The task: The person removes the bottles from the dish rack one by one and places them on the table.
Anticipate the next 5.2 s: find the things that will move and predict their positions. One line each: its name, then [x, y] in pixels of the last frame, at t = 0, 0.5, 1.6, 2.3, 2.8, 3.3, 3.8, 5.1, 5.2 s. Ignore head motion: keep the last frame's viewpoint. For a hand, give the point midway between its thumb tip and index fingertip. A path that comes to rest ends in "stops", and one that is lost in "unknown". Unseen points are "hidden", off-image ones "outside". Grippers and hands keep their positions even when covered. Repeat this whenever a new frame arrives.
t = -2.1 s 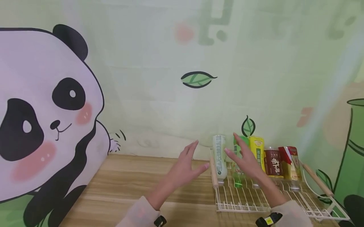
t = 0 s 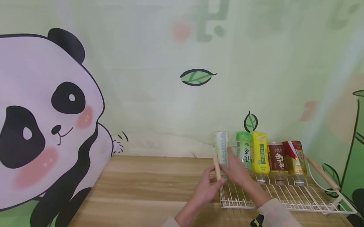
white bottle with pale green label: [222, 153] [223, 152] [218, 161] [212, 168] [196, 152] [153, 141] [126, 149] [118, 159] [118, 159]
left hand: [215, 168] [216, 167] [204, 156] [202, 163] [186, 152] [154, 141] [130, 148] [120, 157] [120, 157]
right hand: [219, 152] [219, 152] [215, 158] [211, 162] [219, 152] [238, 143] [242, 148] [236, 152] [236, 152]

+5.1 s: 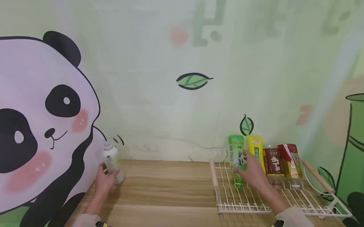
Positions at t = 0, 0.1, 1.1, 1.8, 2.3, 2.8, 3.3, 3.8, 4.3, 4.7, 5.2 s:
green tea bottle: [237, 160] [237, 160] [236, 160] [231, 153] [214, 152] [209, 172] [207, 176] [206, 173] [182, 155] [150, 148] [135, 158]
left hand: [116, 161] [116, 160] [117, 166] [145, 163] [182, 147] [200, 158] [199, 167] [196, 164] [172, 153] [149, 150] [137, 157]
right hand: [232, 155] [232, 156] [229, 157] [228, 151] [217, 153] [212, 166] [209, 170] [207, 168] [217, 157] [232, 146] [243, 143]

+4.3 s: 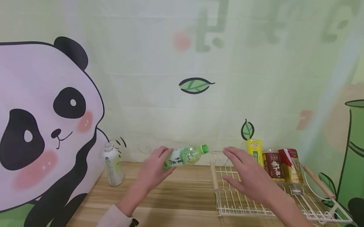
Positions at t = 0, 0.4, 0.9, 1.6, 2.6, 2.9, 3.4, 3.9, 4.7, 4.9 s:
green tea bottle: [183, 156] [152, 149] [137, 160] [132, 165] stops
yellow bottle: [256, 158] [256, 158] [256, 158] [255, 163] [254, 163] [253, 164] [251, 162] [251, 158] [235, 153] [227, 154]
left hand: [173, 156] [150, 153] [138, 159] [134, 164] [130, 165] [130, 171] [138, 176] [159, 171] [187, 159] [191, 157]
right hand: [218, 160] [233, 150] [244, 147] [248, 157] [248, 161] [247, 163] [246, 162] [246, 159] [231, 152] [225, 154]

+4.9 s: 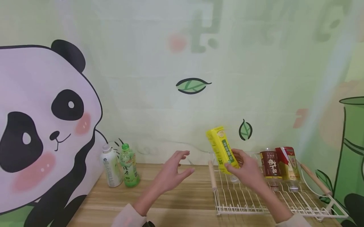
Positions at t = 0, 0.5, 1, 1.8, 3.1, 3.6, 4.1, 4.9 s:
yellow bottle: [224, 153] [211, 161] [208, 173] [205, 178] [158, 162] [149, 166] stops
left hand: [190, 156] [197, 154] [197, 166] [195, 172] [156, 160] [148, 165] [148, 167] [148, 167]
right hand: [223, 153] [212, 160] [206, 169] [203, 172] [244, 157] [254, 160] [259, 162] [265, 166]

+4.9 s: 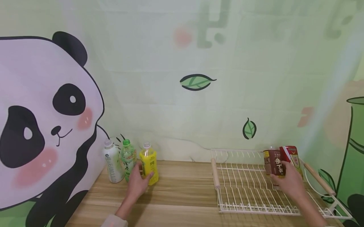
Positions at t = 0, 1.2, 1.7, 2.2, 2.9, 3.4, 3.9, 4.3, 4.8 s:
dark maroon label bottle: [275, 165] [268, 163] [268, 164] [268, 163] [268, 163] [263, 157] [244, 157] [223, 170] [217, 177]
left hand: [149, 164] [149, 165] [148, 165] [148, 166] [148, 168] [159, 183] [191, 166] [209, 164] [208, 171]
right hand: [268, 164] [262, 161] [261, 162] [260, 162] [261, 164] [255, 156] [241, 157] [222, 168] [215, 174]

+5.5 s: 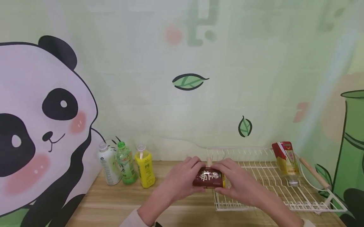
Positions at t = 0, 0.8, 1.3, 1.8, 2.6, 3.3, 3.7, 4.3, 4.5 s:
dark maroon label bottle: [209, 178] [208, 178] [207, 178] [192, 174] [174, 168] [167, 176] [165, 175] stops
left hand: [203, 172] [203, 173] [201, 173] [188, 171] [173, 165] [166, 173] [164, 172] [162, 171] [162, 171]
right hand: [208, 173] [207, 174] [206, 174] [217, 166] [260, 151] [278, 146] [283, 152] [280, 153] [279, 154]

